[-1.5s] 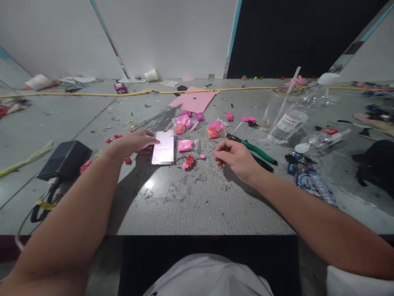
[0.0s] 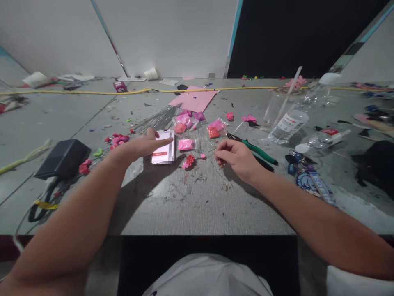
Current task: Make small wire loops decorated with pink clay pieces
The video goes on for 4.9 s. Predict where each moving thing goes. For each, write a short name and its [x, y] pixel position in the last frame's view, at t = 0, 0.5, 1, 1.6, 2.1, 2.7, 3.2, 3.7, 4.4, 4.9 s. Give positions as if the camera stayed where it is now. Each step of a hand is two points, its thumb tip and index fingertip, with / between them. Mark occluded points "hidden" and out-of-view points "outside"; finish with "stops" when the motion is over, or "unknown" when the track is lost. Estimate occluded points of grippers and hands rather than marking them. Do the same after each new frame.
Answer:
thin silver wire with looped end: [219, 163] [217, 163] [217, 157] [218, 157] [215, 156] [214, 154] [214, 151] [214, 156] [219, 152] [215, 154]
left hand: [171, 136]/[158, 141] [202, 159]/[200, 149] [220, 161]/[216, 166] [214, 159]/[214, 161] [215, 159]/[212, 161] [212, 156]/[209, 160] [210, 155]/[208, 157] [210, 158]/[210, 156] [212, 157]/[210, 156] [211, 158]/[207, 158]
right hand: [214, 155]/[219, 154] [215, 159]/[219, 157] [216, 156]/[220, 155] [218, 152]/[221, 151] [215, 153]/[216, 153] [212, 155]/[214, 154] [214, 152]/[215, 154] [216, 159]/[220, 165] [217, 154]/[218, 158] [212, 156]/[212, 157]

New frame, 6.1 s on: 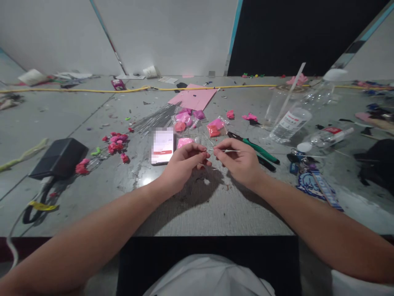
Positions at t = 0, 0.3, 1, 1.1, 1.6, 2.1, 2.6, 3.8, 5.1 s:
left hand: [209, 155]/[205, 152] [209, 153]/[204, 149] [210, 153]/[207, 155] [211, 153]/[206, 155] [211, 154]/[205, 157] [210, 155]/[205, 158] [211, 155]/[206, 158] [211, 156]/[209, 161] [212, 157]/[209, 157]

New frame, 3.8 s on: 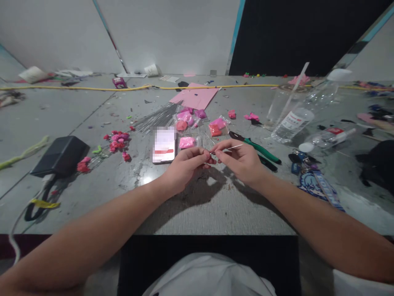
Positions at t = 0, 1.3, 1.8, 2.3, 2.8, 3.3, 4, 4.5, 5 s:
thin silver wire with looped end: [219, 151] [224, 152] [218, 154] [217, 159] [223, 156] [219, 161] [217, 164] [218, 160] [218, 160]
right hand: [215, 153]/[215, 154] [220, 154]/[219, 156] [217, 155]/[219, 157] [215, 157]/[218, 154] [220, 150]/[220, 157] [226, 166]/[230, 170] [214, 166]/[226, 172] [223, 164]/[236, 169] [222, 166]/[238, 171]

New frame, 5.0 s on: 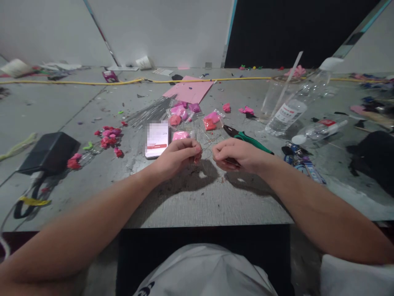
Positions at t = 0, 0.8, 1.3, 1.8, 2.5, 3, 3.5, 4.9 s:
thin silver wire with looped end: [209, 154] [211, 160] [208, 157] [209, 159] [207, 159] [209, 160] [210, 158] [227, 169]
left hand: [203, 149]/[198, 156] [203, 153]/[201, 158] [200, 152]/[202, 157] [200, 154]/[201, 159] [203, 154]/[201, 152] [207, 154]/[207, 147] stops
right hand: [214, 159]/[229, 163] [204, 161]/[213, 162] [207, 157]/[215, 162] [206, 159]/[213, 161] [206, 163]/[213, 164] [209, 153]/[214, 156] [207, 154]/[213, 158] [206, 155]/[214, 158]

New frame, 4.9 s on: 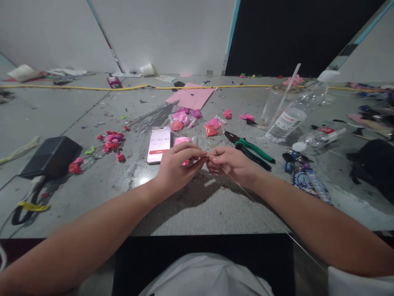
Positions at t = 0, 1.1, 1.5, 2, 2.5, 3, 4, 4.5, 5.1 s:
thin silver wire with looped end: [229, 176] [224, 178] [232, 176] [223, 166] [235, 175] [229, 176] [232, 171] [228, 183] [226, 171]
left hand: [205, 158]/[208, 156] [203, 160]/[210, 157] [204, 159]/[205, 161] [208, 158]/[205, 164] [204, 157]/[205, 161] [205, 159]/[205, 164] [204, 160]/[207, 160] [200, 159]/[202, 161] [199, 161]/[199, 166]

